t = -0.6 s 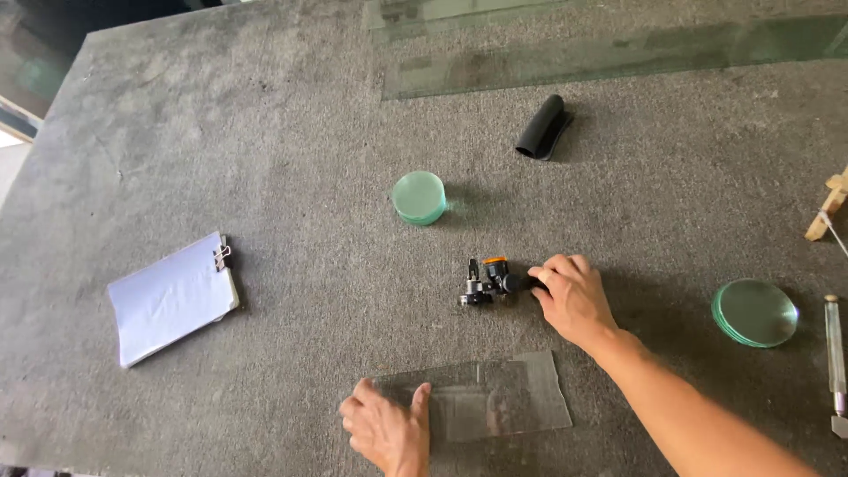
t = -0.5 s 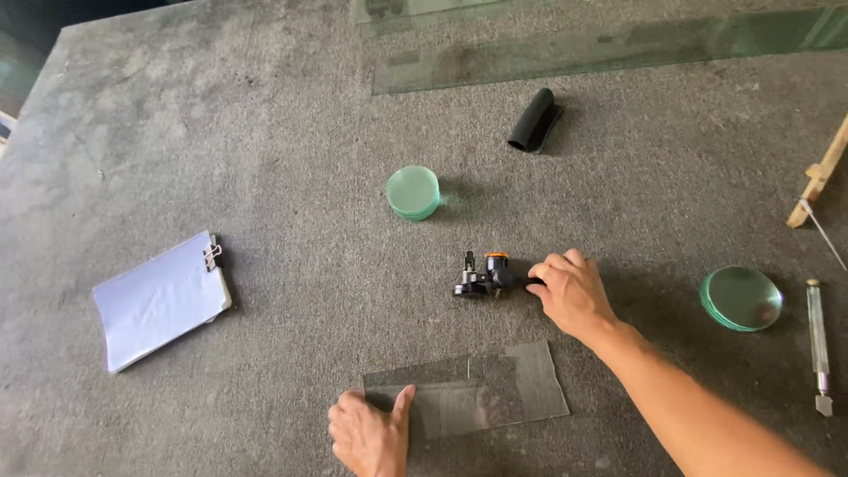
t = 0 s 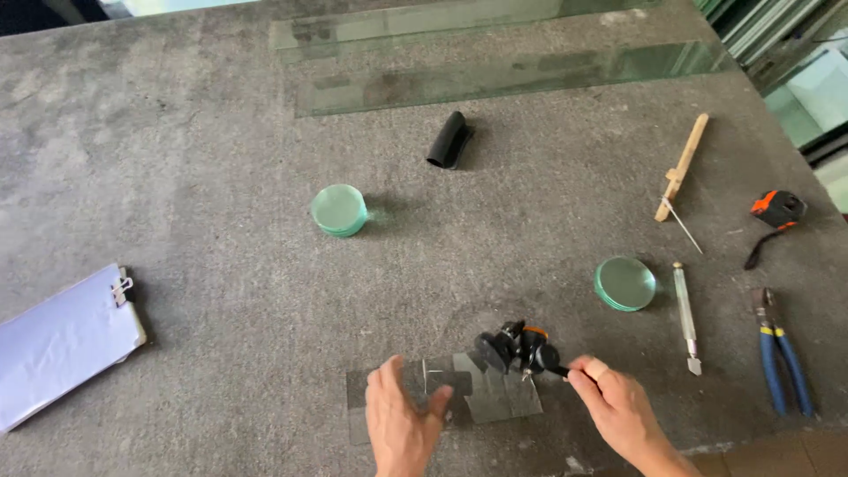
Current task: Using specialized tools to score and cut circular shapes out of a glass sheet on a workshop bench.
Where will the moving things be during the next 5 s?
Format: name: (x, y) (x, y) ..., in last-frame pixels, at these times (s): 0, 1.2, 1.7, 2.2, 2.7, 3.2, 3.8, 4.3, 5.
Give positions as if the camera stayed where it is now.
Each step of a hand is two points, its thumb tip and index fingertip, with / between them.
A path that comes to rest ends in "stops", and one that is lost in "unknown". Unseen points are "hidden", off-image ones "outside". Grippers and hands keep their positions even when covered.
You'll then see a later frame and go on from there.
black circle glass cutter with orange knob: (522, 350) (543, 400) (554, 408) (558, 395) (560, 393) (564, 388) (563, 385) (533, 379) (536, 383)
small rectangular glass sheet: (444, 395) (444, 412) (442, 423) (447, 407) (455, 404) stops
left hand: (453, 396)/(403, 362) (527, 415)/(502, 358) (515, 416)/(499, 362) (533, 407)/(502, 351) (539, 400)/(504, 350) (539, 400)/(509, 348) (526, 398)/(515, 351) (517, 399)/(511, 353) (520, 393)/(504, 355)
right hand: (573, 372)/(574, 364) (612, 384)/(613, 368) (619, 377)/(615, 362) (619, 374)/(616, 357) (613, 374)/(616, 355) (613, 374)/(618, 353) (611, 370)/(617, 347) (518, 380)/(521, 359) (502, 354)/(521, 357)

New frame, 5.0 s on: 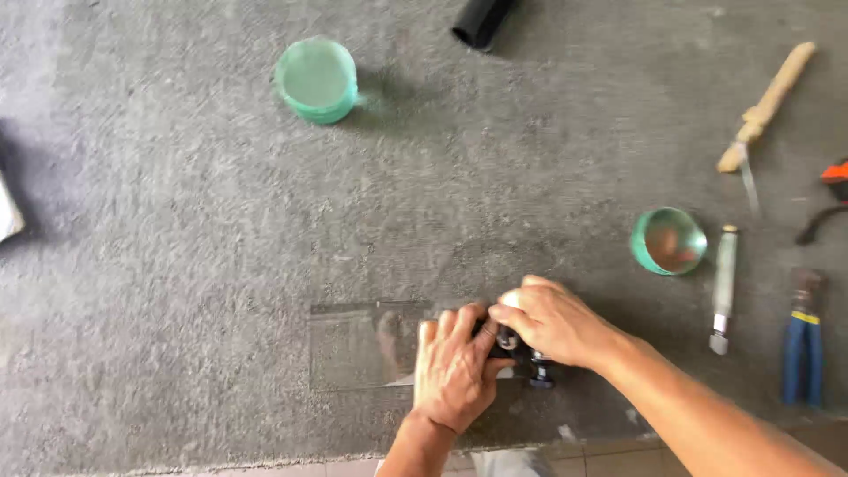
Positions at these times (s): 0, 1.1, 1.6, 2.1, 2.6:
black circle glass cutter with orange knob: (527, 350) (549, 364) stops
thin white oil swab: (750, 183) (684, 218) (628, 268) (559, 329) (466, 388)
left hand: (509, 362)/(499, 315) (374, 306)/(322, 267) unknown
right hand: (495, 313)/(515, 318) (693, 264)/(693, 258) (569, 368)/(558, 357) (687, 376)/(675, 361) (470, 437)/(472, 433)

